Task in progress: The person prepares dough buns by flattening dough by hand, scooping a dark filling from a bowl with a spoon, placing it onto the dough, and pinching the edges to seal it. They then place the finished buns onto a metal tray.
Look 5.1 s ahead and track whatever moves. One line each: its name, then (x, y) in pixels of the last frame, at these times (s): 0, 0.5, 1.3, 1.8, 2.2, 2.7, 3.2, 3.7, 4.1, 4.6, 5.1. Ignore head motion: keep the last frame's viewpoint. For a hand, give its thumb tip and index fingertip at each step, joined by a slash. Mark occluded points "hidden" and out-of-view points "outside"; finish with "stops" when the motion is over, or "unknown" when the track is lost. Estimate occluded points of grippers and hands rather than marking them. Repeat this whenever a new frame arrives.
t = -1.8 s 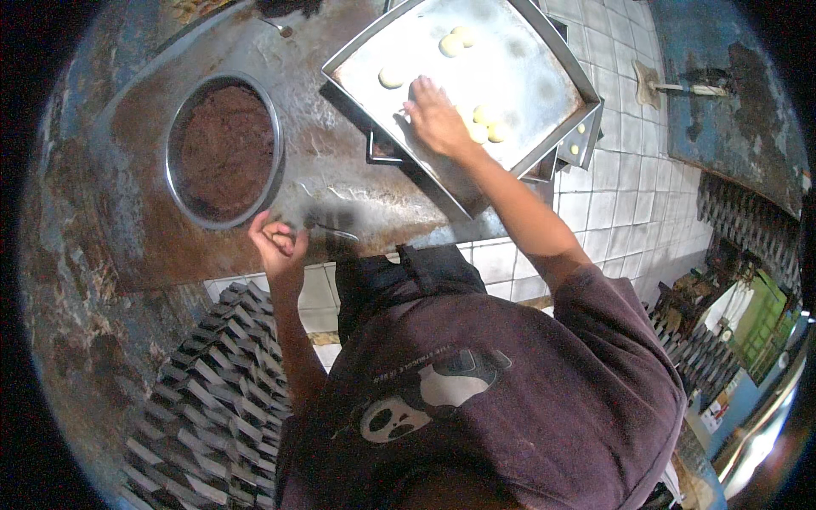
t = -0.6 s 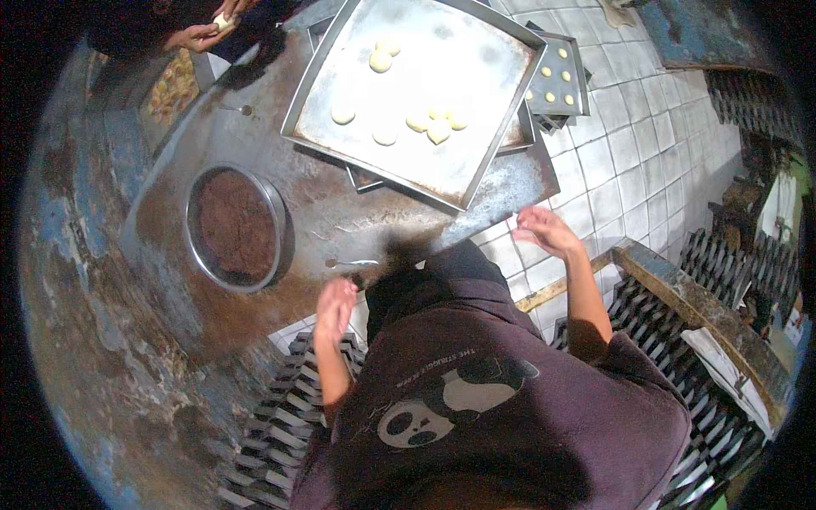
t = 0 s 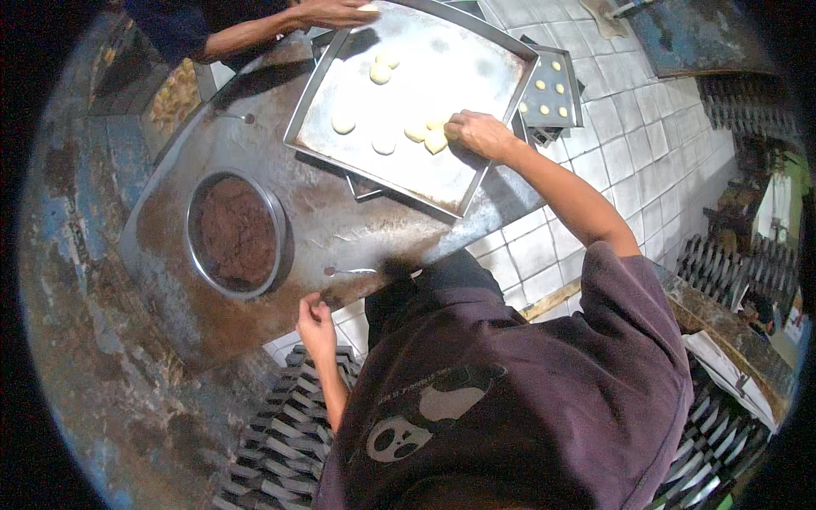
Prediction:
metal spoon: (349, 270) hidden hidden (349, 274) (277, 222) (279, 255) (226, 315) (340, 259) (345, 261) (351, 262) (357, 264)
pale dough ball: (453, 130) (354, 219) (230, 349) (248, 315) (240, 329) (237, 330) (223, 323) (228, 313) (237, 324) (231, 342) (222, 288)
left hand: (324, 306)/(317, 298) (312, 200)/(343, 196) (219, 320)/(223, 310) (259, 318)/(250, 307) (248, 325)/(244, 321) (244, 327)/(238, 323) (229, 323)/(217, 315) (233, 312)/(230, 305) (256, 332)/(249, 314) (223, 336)/(229, 318) (210, 298)/(197, 283)
right hand: (460, 137)/(456, 130) (359, 228)/(360, 208) (193, 347)/(209, 344) (362, 269)/(357, 259) (288, 224)/(279, 223) (269, 246)/(271, 239) (242, 317)/(220, 323) (337, 270)/(337, 261) (237, 355)/(218, 322) (233, 377)/(191, 345) (232, 297)/(226, 278)

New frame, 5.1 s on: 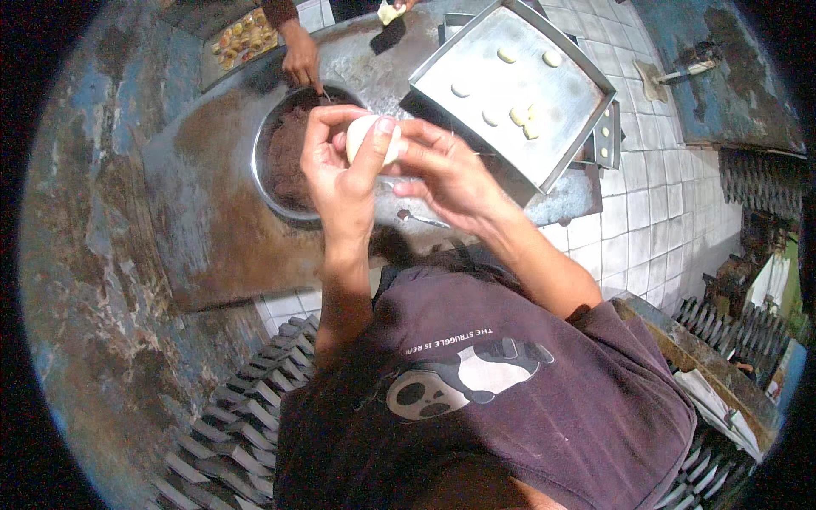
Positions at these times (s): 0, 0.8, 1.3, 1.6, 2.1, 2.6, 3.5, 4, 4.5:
metal spoon: (422, 219) (422, 219) (422, 219) (422, 219) (422, 219) (422, 219) (422, 219) (415, 197) (378, 158)
pale dough ball: (372, 139) (525, 91) (587, 83) (584, 84) (578, 85) stops
pale dough ball: (507, 54) (507, 54) (507, 54) (507, 54) (507, 54) (503, 52) (326, 160) (325, 213) (260, 250)
left hand: (388, 124)/(367, 109) (531, 101)/(513, 62) (541, 99)/(528, 45) (465, 145)/(440, 97) (442, 185)/(411, 147) (432, 189)/(405, 159) (293, 142)/(312, 144) (341, 227)/(302, 198) (278, 242)/(272, 236)
right hand: (403, 141)/(386, 129) (543, 127)/(535, 121) (576, 87)/(579, 81) (550, 91)/(569, 76) (556, 85)/(569, 76) (506, 60)/(503, 53) (316, 117)/(314, 126) (404, 195)/(418, 195) (382, 164)/(378, 161)

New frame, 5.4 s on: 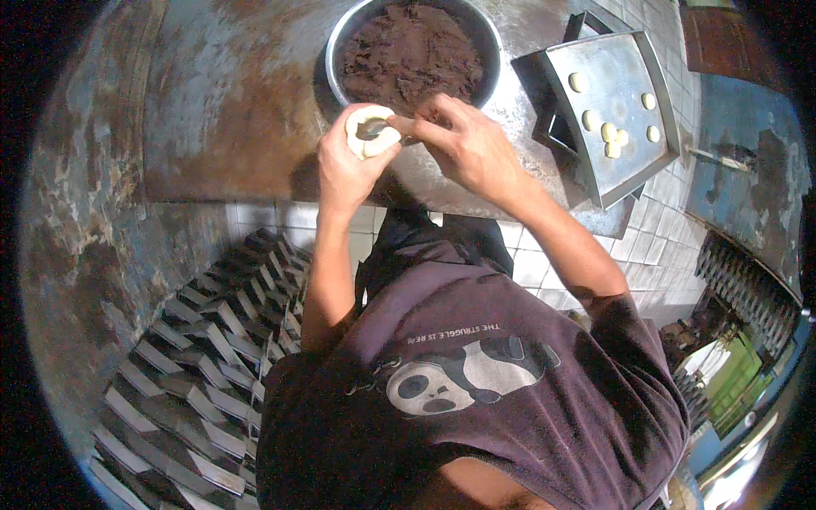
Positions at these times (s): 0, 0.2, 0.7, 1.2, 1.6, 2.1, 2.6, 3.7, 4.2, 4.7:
metal spoon: (386, 125) (412, 130) (453, 151) (489, 172) (512, 187) stops
pale dough ball: (371, 130) (380, 131) (441, 134) (476, 125) (556, 93) (664, 147) (645, 131) (621, 105) stops
pale dough ball: (621, 138) (621, 138) (621, 138) (621, 138) (621, 138) (621, 138) hidden (624, 139) (624, 134) (517, 130)
left hand: (399, 140)/(384, 115) (401, 139)/(394, 118) (452, 154)/(450, 133) (492, 130)/(497, 117) (583, 103)/(561, 71) (701, 174)/(708, 149) (650, 142)/(660, 112) (563, 155)/(556, 115) (603, 88)/(595, 119) (474, 70)/(487, 85)
right hand: (433, 147)/(405, 123) (457, 165)/(433, 131) (459, 168)/(466, 117) (514, 164)/(533, 91) (594, 102)/(572, 92) (676, 155)/(671, 137) (658, 138)/(657, 124) (625, 145)/(621, 137) (606, 144)/(603, 132) (522, 83)/(493, 102)

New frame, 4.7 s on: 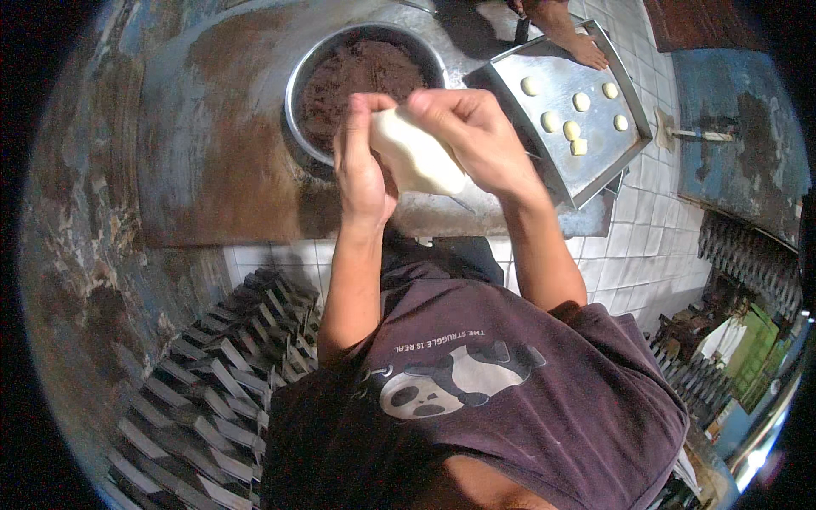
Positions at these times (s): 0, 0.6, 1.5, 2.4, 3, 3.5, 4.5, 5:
metal spoon: (464, 207) (439, 197) (361, 158) hidden hidden hidden hidden hidden
pale dough ball: (416, 153) (300, 187) (307, 180) (369, 165) (436, 164) (532, 104) (616, 149) (606, 142)
left hand: (386, 104)/(403, 113) (314, 185)/(307, 170) (333, 182)/(318, 171) (388, 181)/(385, 164) (428, 151)/(438, 142) (562, 95)/(556, 80) (625, 155)/(628, 131) (534, 136)/(526, 87)
right hand: (417, 107)/(401, 130) (451, 203)/(448, 193) (386, 149)/(377, 149) (397, 195)/(401, 149) (429, 192)/(429, 115) (561, 127)/(542, 104) (624, 154)/(628, 137) (577, 136)/(596, 122)

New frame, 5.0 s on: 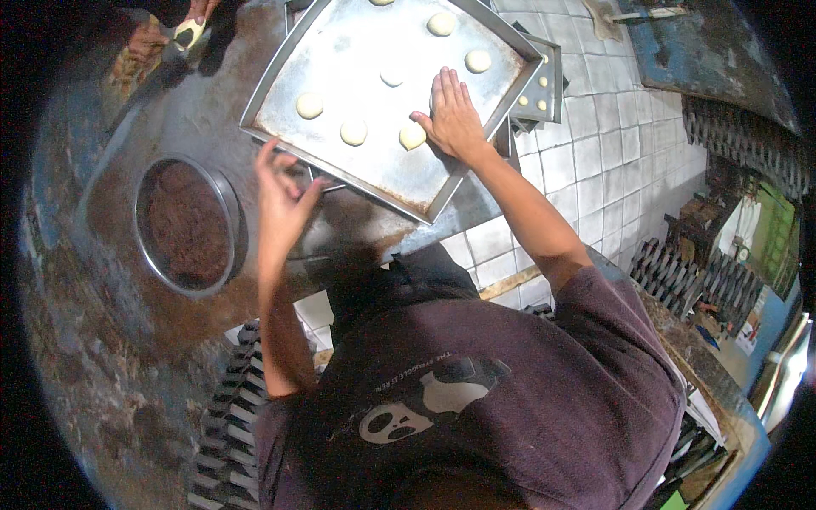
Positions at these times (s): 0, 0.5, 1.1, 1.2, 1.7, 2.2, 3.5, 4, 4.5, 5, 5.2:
metal spoon: hidden (321, 255) (321, 255) (321, 255) (300, 260) (280, 265) (181, 321) (304, 262) stops
pale dough ball: (412, 135) (409, 136) (207, 295) (191, 310) (189, 360) (188, 331) (173, 331) (192, 321) (186, 361) (196, 364) (191, 344)
left hand: (319, 184)/(274, 140) (300, 232)/(262, 206) (187, 270)/(224, 261) (166, 292)/(198, 281) (208, 329)/(195, 310) (200, 326)/(196, 313) (187, 312)/(181, 306) (209, 308)/(203, 297) (209, 349)/(198, 321) (194, 324)/(196, 285) (205, 306)/(185, 279)
right hand: (418, 114)/(442, 78) (412, 146)/(415, 132) (217, 291)/(226, 275) (191, 298)/(200, 284) (166, 343)/(178, 324) (299, 267)/(286, 258) (211, 328)/(185, 324) (236, 315)/(212, 283) (195, 345)/(198, 331) (203, 350)/(192, 325) (220, 291)/(213, 270)

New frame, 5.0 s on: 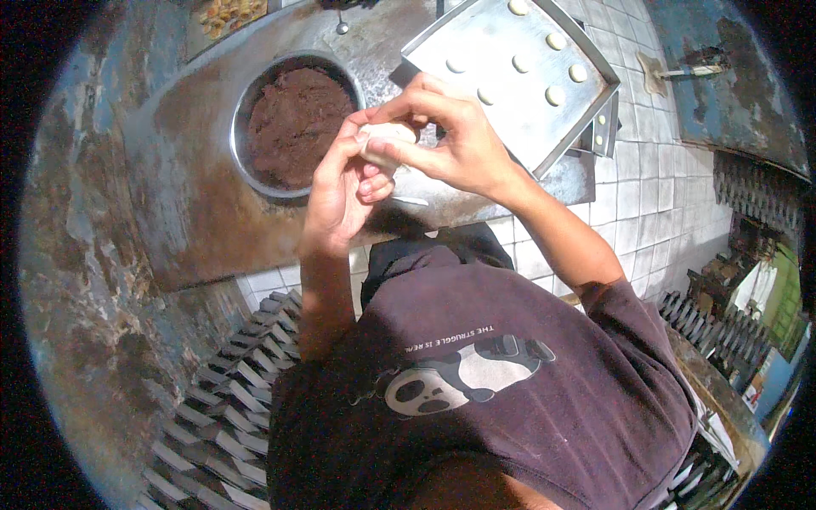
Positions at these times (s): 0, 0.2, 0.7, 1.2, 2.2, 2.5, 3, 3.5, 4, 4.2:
pale dough ball: (386, 142) (443, 91) (595, 87) (572, 109) (528, 124) stops
left hand: (362, 138)/(378, 111) (428, 99)/(408, 77) (585, 105)/(569, 62) (553, 121)/(547, 82) (411, 195)/(376, 162) (414, 202)/(384, 169) (409, 217)/(393, 194) (360, 245)/(346, 224) (332, 254)/(320, 238) (335, 243)/(324, 225)
right hand: (385, 147)/(382, 122) (453, 93)/(440, 84) (545, 102)/(534, 87) (558, 130)/(555, 99) (525, 112)/(519, 102) (504, 110)/(517, 91) (544, 105)/(535, 100) (478, 188)/(471, 197) (454, 201)/(459, 205) (456, 200)/(458, 201)

